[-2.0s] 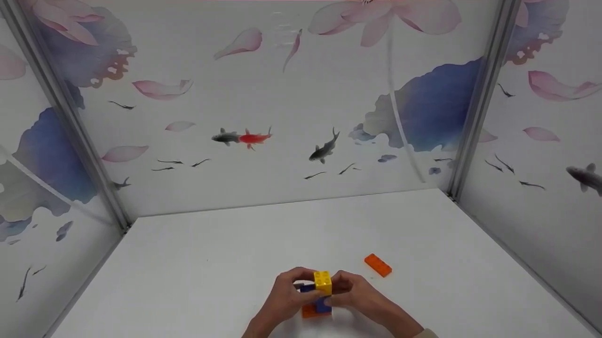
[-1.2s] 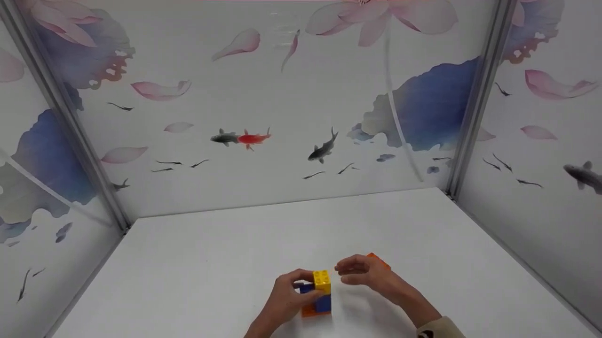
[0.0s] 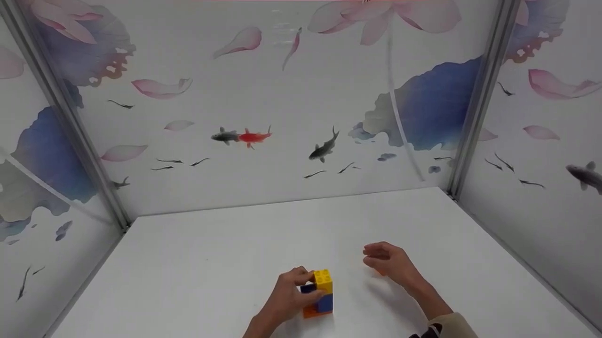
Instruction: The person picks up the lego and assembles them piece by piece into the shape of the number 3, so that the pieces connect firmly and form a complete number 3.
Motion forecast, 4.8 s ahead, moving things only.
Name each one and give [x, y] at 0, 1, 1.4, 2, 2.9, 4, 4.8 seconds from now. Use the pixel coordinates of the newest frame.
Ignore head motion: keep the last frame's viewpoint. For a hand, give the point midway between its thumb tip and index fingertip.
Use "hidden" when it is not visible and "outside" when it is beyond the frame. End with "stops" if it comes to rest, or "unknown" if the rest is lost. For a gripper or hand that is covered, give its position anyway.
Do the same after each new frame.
flat orange lego brick: [379, 272] [378, 264] [379, 263] [378, 265] [366, 250] [325, 251] [315, 263]
left hand: [328, 280] [323, 287] [316, 291] [313, 292] [312, 284] stops
right hand: [368, 254] [386, 259] [385, 263] [384, 266] [375, 253] [335, 252] [327, 262]

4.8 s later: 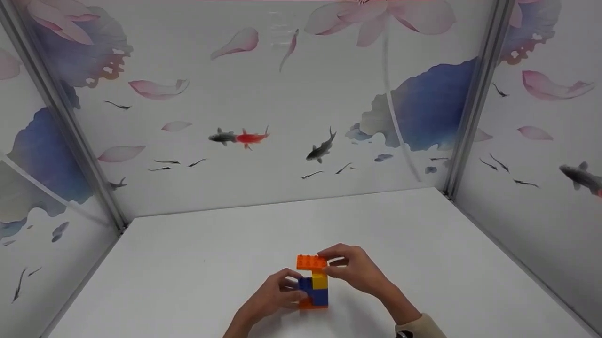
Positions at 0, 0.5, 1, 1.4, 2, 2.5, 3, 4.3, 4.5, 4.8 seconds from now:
flat orange lego brick: [311, 262] [310, 267] [311, 268] [311, 268] [311, 269] [311, 269] [311, 269] [304, 248] [304, 243] [311, 236]
blue, yellow and orange lego stack: [316, 292] [316, 293] [316, 293] [316, 292] [316, 292] [316, 293] [316, 293] [313, 276] [315, 271] [317, 264]
left hand: [310, 285] [309, 285] [309, 285] [309, 286] [310, 286] [309, 285] [309, 285] [304, 267] stops

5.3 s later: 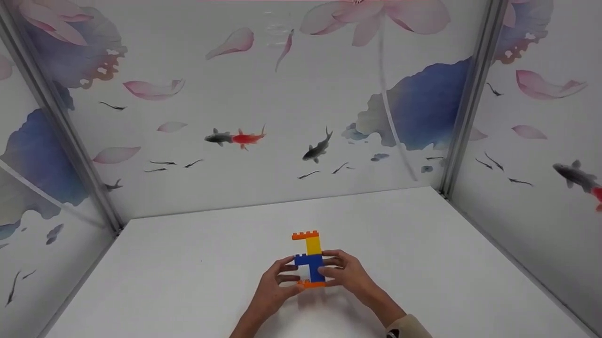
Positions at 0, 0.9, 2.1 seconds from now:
flat orange lego brick: [305, 235] [303, 245] [305, 253]
right hand: [324, 259] [321, 267] [321, 274]

